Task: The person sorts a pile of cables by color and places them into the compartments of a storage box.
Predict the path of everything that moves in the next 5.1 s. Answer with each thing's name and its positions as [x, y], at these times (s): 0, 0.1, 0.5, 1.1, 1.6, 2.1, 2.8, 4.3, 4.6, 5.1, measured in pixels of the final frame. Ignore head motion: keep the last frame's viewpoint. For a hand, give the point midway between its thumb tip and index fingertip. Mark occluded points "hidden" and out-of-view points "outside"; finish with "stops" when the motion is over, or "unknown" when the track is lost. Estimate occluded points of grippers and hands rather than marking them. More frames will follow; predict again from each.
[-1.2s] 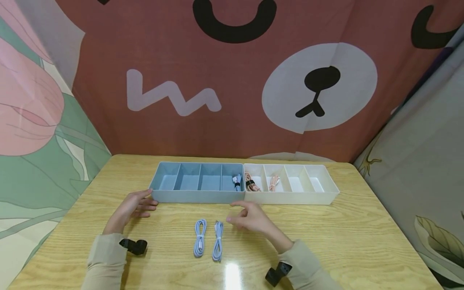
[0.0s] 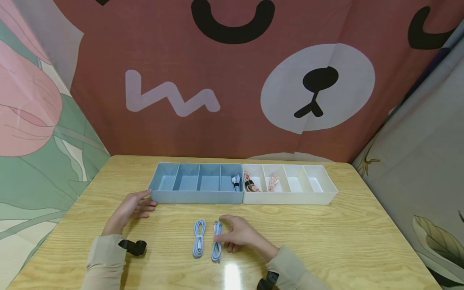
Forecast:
coiled light blue cable: [217, 241] [217, 241] [217, 241] [220, 242] [220, 242] [219, 238] [222, 226] [221, 203] [220, 197] [217, 188]
right hand: [218, 228] [217, 229] [216, 231] [218, 232] [218, 232] [219, 228] [221, 216] [221, 193] [220, 187] [218, 178]

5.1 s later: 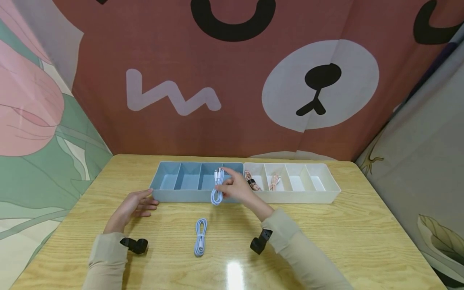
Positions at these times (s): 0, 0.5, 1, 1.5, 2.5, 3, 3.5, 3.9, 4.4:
coiled light blue cable: [218, 187] [215, 180] [214, 175] [212, 174] [212, 181] stops
right hand: [219, 177] [217, 170] [217, 167] [217, 167] [218, 173] [217, 178] [213, 187] [209, 199] [206, 208]

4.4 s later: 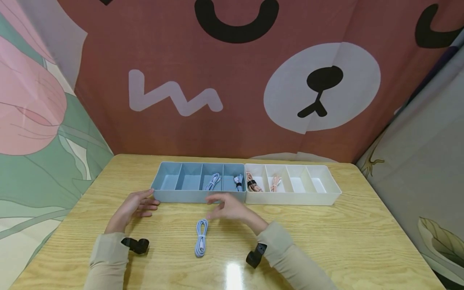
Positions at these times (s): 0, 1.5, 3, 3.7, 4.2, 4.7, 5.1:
coiled light blue cable: [201, 238] [201, 238] [200, 234] [198, 224] [198, 213] [199, 201] [196, 191]
right hand: [207, 209] [203, 224] [203, 219] [201, 209] [203, 198] [205, 187] [203, 179]

